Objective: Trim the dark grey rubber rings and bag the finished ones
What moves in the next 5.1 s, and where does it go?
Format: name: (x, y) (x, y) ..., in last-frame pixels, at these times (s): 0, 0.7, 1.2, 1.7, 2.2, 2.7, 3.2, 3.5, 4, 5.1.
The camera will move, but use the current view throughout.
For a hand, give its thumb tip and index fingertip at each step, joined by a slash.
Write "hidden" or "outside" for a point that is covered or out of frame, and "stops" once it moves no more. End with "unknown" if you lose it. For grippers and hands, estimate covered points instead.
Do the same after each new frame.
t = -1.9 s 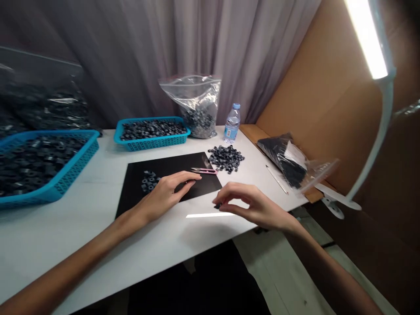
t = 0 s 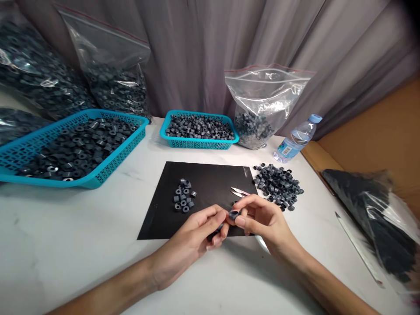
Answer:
small bunch of dark grey rubber rings: (217, 230) (206, 212) (199, 201) (201, 200) (199, 203) (201, 203) (202, 204) (203, 203) (202, 203) (209, 192)
left hand: (229, 210)/(230, 229) (220, 193)/(219, 202) (205, 183)/(220, 186) (193, 179)/(215, 177) (202, 198)/(217, 182) (204, 191)/(216, 188) (195, 180)/(221, 185) (194, 181)/(223, 188) (192, 179)/(223, 186) (185, 176)/(215, 179)
right hand: (236, 219)/(235, 211) (274, 47)/(272, 59) (255, 111)/(248, 114) (222, 188)/(218, 185) (219, 196)/(207, 190) (213, 198)/(214, 205) (219, 192)/(226, 201) (225, 180)/(231, 193) (223, 188)/(224, 192) (208, 193)/(199, 197)

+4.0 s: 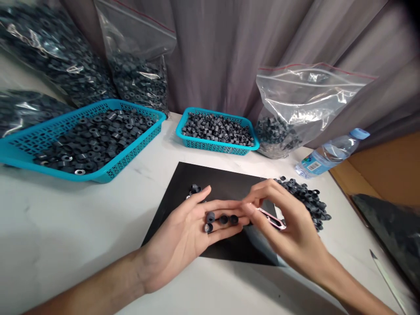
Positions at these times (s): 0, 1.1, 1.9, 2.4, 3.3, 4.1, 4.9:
small bunch of dark grey rubber rings: (219, 220) (229, 209) hidden hidden hidden hidden hidden
handful of dark grey rubber rings: (194, 190) hidden (185, 196) (184, 194) (200, 176) (200, 195) (209, 200)
left hand: (210, 190)/(244, 203) (203, 186)/(236, 193) (197, 192)/(201, 192) (199, 189)/(201, 190) (197, 173)/(206, 172) (199, 180)/(221, 185) (198, 176)/(225, 178)
right hand: (247, 208)/(247, 212) (227, 210)/(217, 214) (296, 67)/(307, 86) unknown

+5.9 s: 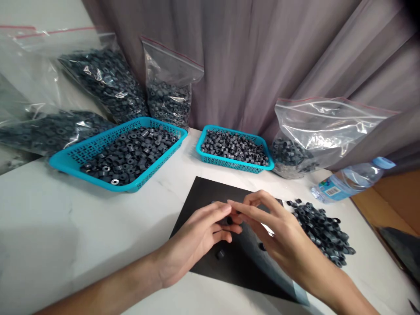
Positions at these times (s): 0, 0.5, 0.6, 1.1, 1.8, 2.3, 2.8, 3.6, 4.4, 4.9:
handful of dark grey rubber rings: (227, 220) (228, 217) (229, 216) (228, 209) (224, 217) (224, 223) (224, 224) (200, 200) (202, 207) (205, 203)
left hand: (230, 203)/(240, 213) (234, 204)/(243, 206) (232, 203)/(242, 205) (227, 202)/(238, 206) (225, 198)/(245, 203) (225, 201)/(248, 202) (225, 203)/(246, 210) (222, 201)/(217, 211) (225, 219)/(220, 224) (229, 218)/(224, 218)
right hand: (250, 220)/(228, 201) (244, 218)/(232, 213) (244, 218)/(233, 215) (250, 207)/(251, 210) (246, 211)/(240, 209) (239, 227)/(231, 217) (239, 225)/(228, 221) (247, 221)/(244, 219) (235, 231)/(234, 231) (245, 232)/(245, 232)

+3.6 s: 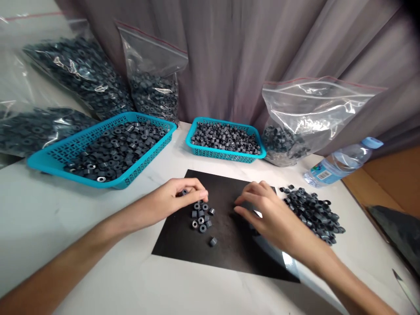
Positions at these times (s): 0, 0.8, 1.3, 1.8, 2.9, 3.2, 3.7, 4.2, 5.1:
handful of dark grey rubber rings: (186, 192) (190, 199) (192, 196) (194, 198) (211, 219) (212, 220) (214, 223) (207, 209) (201, 206)
left hand: (208, 192)/(205, 202) (213, 209)/(210, 215) (216, 208)/(212, 209) (219, 208)/(211, 210) (221, 196)/(226, 212) (219, 194)/(227, 216) (224, 198)/(230, 220) (216, 189)/(223, 208) (206, 180)/(223, 202)
right hand: (237, 211)/(235, 208) (225, 221)/(223, 220) (233, 221)/(233, 221) (247, 242)/(252, 254) (229, 206)/(230, 205) (228, 203)/(229, 204) (232, 207)/(228, 209) (230, 219)/(230, 225) (229, 204)/(225, 203)

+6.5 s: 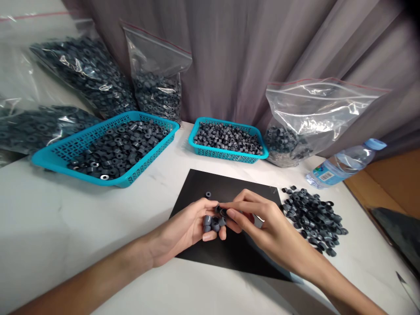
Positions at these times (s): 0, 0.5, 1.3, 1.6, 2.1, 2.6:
handful of dark grey rubber rings: (213, 222) (215, 223) (216, 224) (214, 219) (197, 204) (199, 209)
left hand: (218, 197)/(228, 223) (217, 197)/(236, 215) (227, 201)/(238, 219) (222, 190)/(238, 213) (204, 174)/(216, 199) (210, 179)/(221, 210)
right hand: (232, 212)/(216, 212) (235, 211)/(229, 214) (233, 205)/(226, 212) (236, 198)/(232, 196) (217, 200)/(212, 196) (214, 199)/(211, 201)

